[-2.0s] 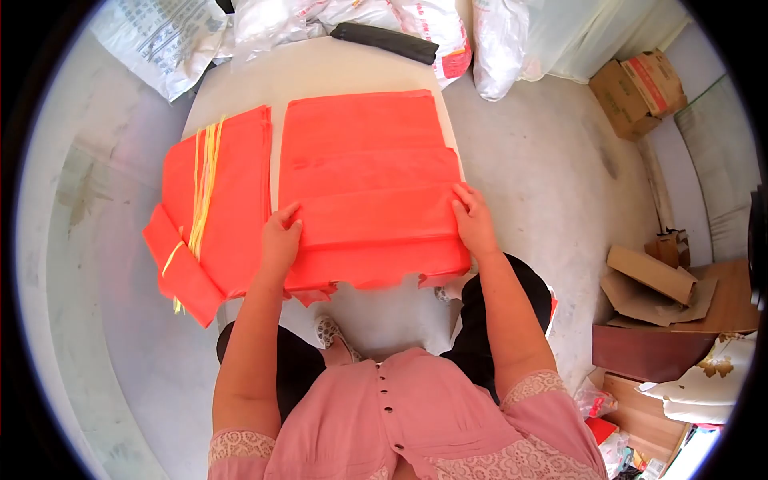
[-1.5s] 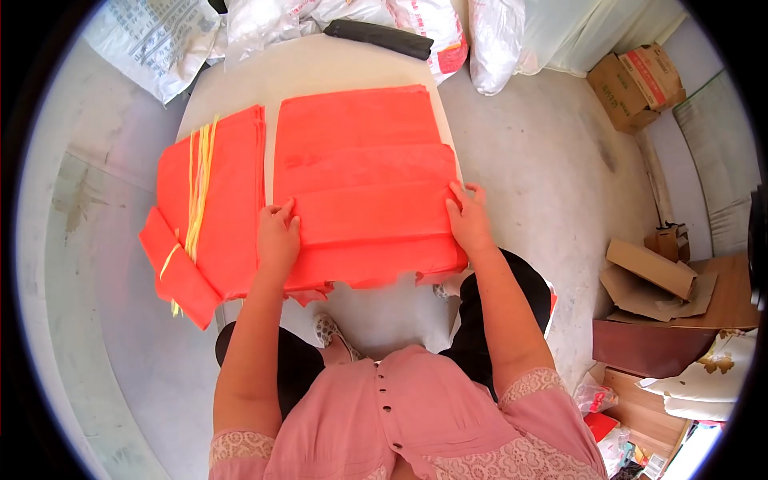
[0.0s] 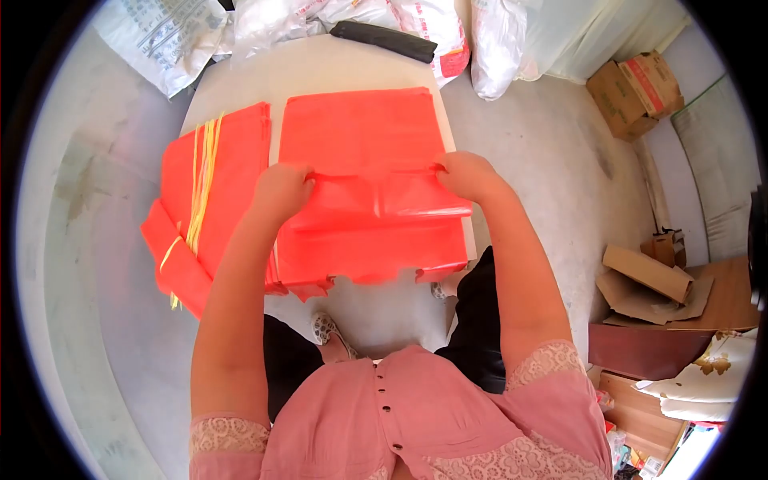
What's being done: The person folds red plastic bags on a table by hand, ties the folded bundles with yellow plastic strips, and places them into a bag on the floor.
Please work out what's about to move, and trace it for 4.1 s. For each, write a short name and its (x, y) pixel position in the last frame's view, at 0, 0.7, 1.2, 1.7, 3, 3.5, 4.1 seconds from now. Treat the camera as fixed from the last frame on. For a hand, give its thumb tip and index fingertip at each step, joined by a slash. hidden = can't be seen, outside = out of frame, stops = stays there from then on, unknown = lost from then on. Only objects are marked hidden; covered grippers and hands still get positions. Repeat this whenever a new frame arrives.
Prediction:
folded bundle of red plastic bags: (377, 202) (384, 196) (386, 219) (376, 262) (373, 252) (380, 254) (380, 257)
left hand: (311, 183)/(307, 174) (327, 209)/(341, 184) (353, 271)/(360, 258) (370, 302)/(374, 285) (377, 311)/(373, 288) stops
right hand: (442, 174)/(441, 169) (427, 204)/(408, 183) (410, 178)/(391, 149) (390, 282)/(394, 249) (370, 242)/(367, 215) (365, 197)/(365, 170) (362, 196)/(365, 171)

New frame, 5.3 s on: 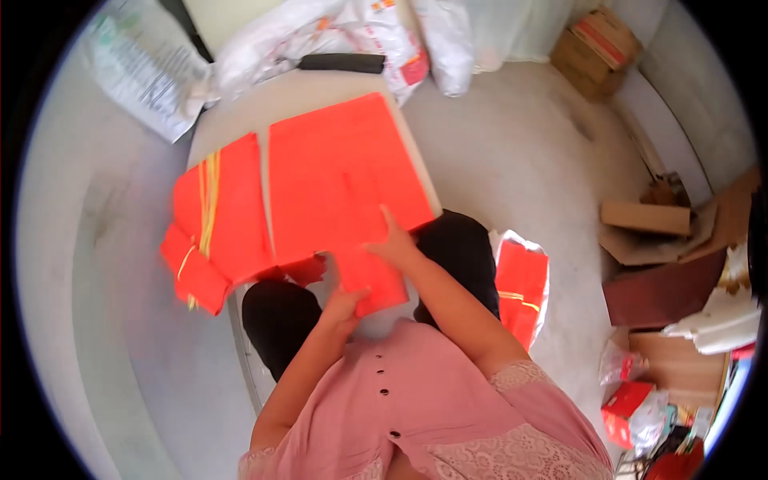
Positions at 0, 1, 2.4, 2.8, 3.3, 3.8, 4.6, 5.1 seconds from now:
folded bundle of red plastic bags: (364, 244) (361, 243) (359, 239) (358, 240) (355, 237) (357, 237) (367, 235) (427, 196)
yellow plastic strip: hidden hidden hidden hidden (209, 216) (206, 220) (188, 182) (345, 201)
left hand: (368, 287)/(366, 269) (253, 262)/(236, 257) (215, 227)/(213, 226) (213, 224)/(206, 224) (209, 222)/(209, 219) (206, 221)/(206, 223) (193, 191)/(197, 188) (353, 200)/(358, 193)
right hand: (363, 248)/(385, 203) (368, 254)/(386, 211) (366, 256)/(384, 214) (366, 257)/(384, 214) (363, 255)/(383, 214) (365, 255)/(384, 215) (372, 244)/(390, 209) (437, 217)/(462, 176)

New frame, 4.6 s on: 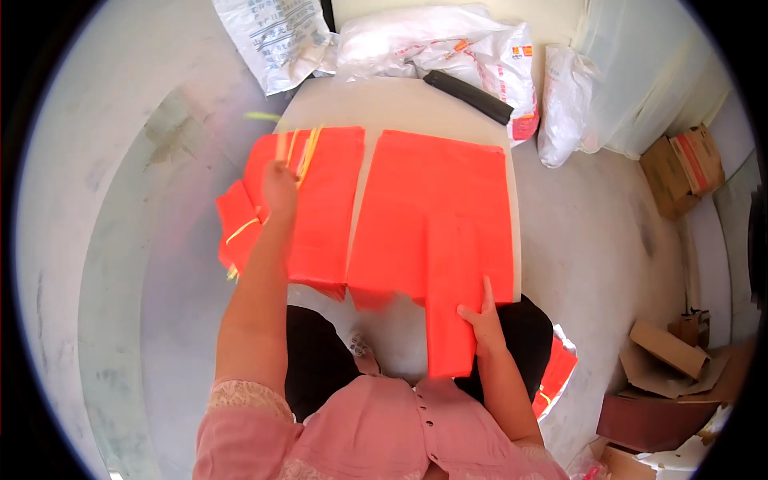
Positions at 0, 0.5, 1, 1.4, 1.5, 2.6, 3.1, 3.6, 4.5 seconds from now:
folded bundle of red plastic bags: (454, 298) (526, 290) (448, 264) (441, 257) stops
yellow plastic strip: (281, 154) (439, 249) (420, 253) (411, 250) (410, 250) (473, 253) (442, 224) (442, 236) (442, 231)
left hand: (283, 166)/(288, 164) (448, 251)/(453, 246) (423, 255)/(425, 244) (408, 256)/(410, 252) (408, 256)/(409, 252) (386, 246)/(384, 244) (413, 236)/(416, 232) (441, 239)/(444, 228) (435, 234)/(431, 232)
right hand: (456, 309)/(480, 278) (529, 314)/(561, 281) (460, 272)/(486, 235) (446, 263)/(472, 228) (444, 263)/(470, 227) (493, 256)/(502, 261) (460, 227)/(449, 231) (437, 242)/(433, 236) (449, 237)/(441, 225)

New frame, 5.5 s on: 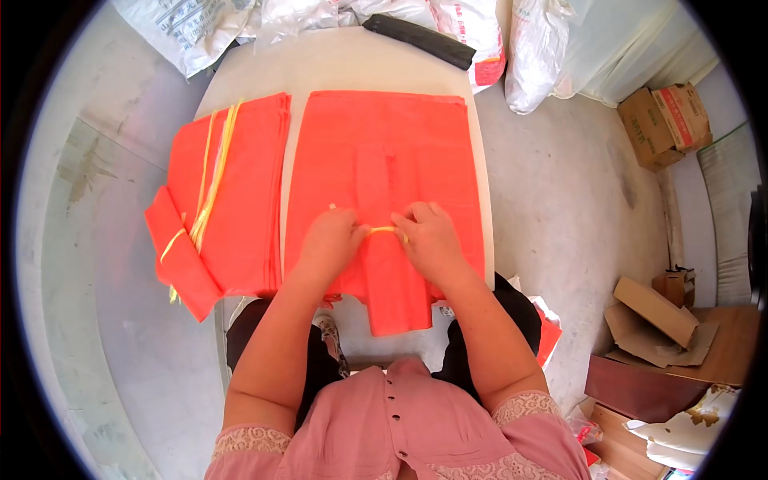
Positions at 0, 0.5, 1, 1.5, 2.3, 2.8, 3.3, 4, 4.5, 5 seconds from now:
yellow plastic strip: (382, 229) (380, 230) (375, 231) (364, 230) (382, 219) (380, 214) (373, 224) (374, 227) (374, 235) (380, 233)
left hand: (365, 230)/(351, 232) (363, 230)/(348, 232) (362, 232)/(350, 233) (348, 236)/(335, 241) (369, 232)/(369, 224) (371, 229)/(369, 226) (369, 230)/(367, 233) (366, 230)/(365, 231) (359, 222)/(350, 220) (368, 251)/(364, 236)
right hand: (398, 233)/(395, 219) (400, 229)/(408, 235) (386, 230)/(395, 231) (375, 227)/(378, 235) (375, 230)/(378, 231) (380, 232)/(375, 219) (379, 228)/(377, 220) (381, 236)/(375, 231) (389, 248)/(387, 242) (411, 245)/(432, 203)

